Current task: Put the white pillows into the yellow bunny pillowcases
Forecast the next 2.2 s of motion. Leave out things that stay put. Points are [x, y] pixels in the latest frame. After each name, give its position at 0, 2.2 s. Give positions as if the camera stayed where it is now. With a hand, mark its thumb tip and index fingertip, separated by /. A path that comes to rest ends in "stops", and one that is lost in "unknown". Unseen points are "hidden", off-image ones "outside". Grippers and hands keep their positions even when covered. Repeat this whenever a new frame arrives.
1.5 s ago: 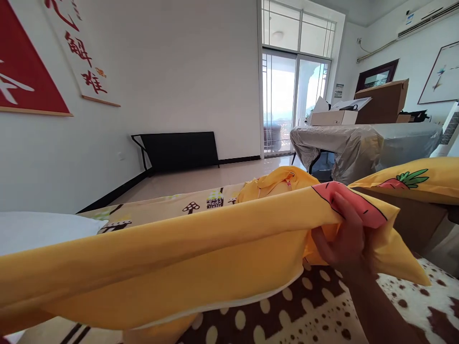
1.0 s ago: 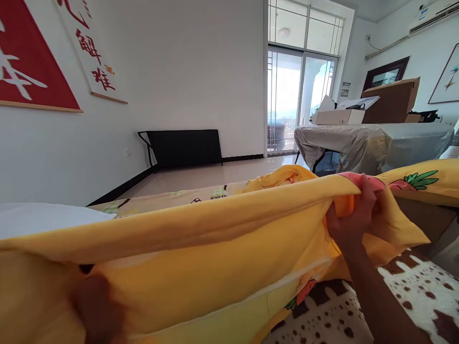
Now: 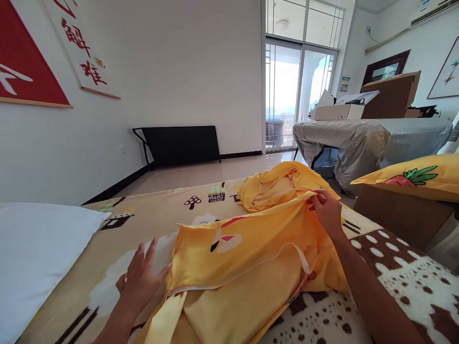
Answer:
left hand: [169, 257]/[155, 240] [178, 270]/[182, 264]
right hand: [311, 194]/[310, 193] [314, 203]/[313, 198]

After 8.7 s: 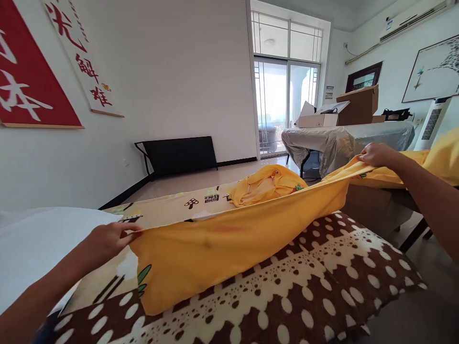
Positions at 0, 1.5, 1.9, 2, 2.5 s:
yellow bunny pillowcase: [240, 239] [235, 246] [238, 253] [239, 255] [242, 266]

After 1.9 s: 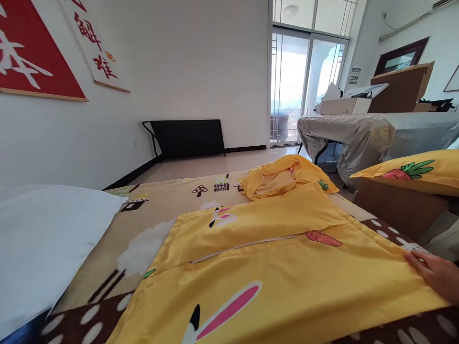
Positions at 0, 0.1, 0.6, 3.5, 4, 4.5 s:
yellow bunny pillowcase: [256, 258] [257, 262] [262, 276] stops

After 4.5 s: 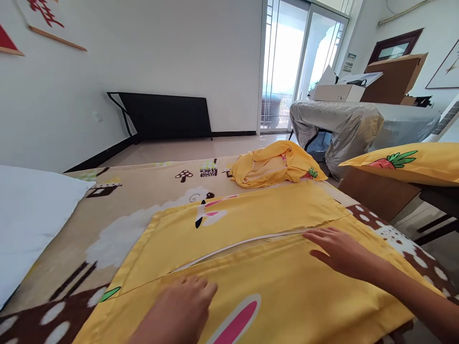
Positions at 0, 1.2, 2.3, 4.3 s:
yellow bunny pillowcase: [251, 263] [249, 250] stops
left hand: [186, 307]/[201, 311] [217, 255]/[225, 258] [206, 256]/[206, 270] [179, 213]/[182, 205]
right hand: [312, 250]/[302, 238] [270, 236]/[267, 241] [300, 230]/[290, 229] [296, 193]/[295, 184]

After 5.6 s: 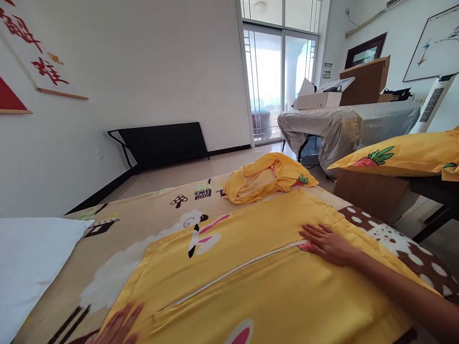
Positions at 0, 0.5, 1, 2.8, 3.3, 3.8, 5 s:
yellow bunny pillowcase: [251, 272] [251, 272] [264, 257] [251, 271] [249, 270] [265, 276] [265, 276]
white pillow: [30, 263] [30, 263] [30, 263] outside outside hidden [201, 176]
right hand: [311, 247]/[300, 232] [335, 244]/[329, 232] [258, 280]/[257, 280] [261, 291]/[265, 304] [261, 293]/[265, 307] [254, 236]/[216, 189] [286, 195]/[285, 186]

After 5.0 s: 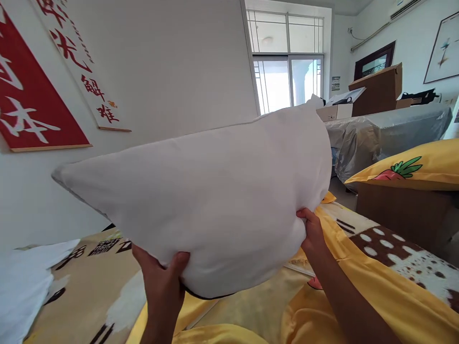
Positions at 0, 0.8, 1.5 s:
white pillow: [215, 196] [235, 238] [210, 262]
left hand: [187, 245]/[156, 228] [219, 261]/[217, 248] [230, 282]/[225, 242]
right hand: [298, 215]/[297, 205] [320, 213]/[322, 195] [217, 230]/[221, 202]

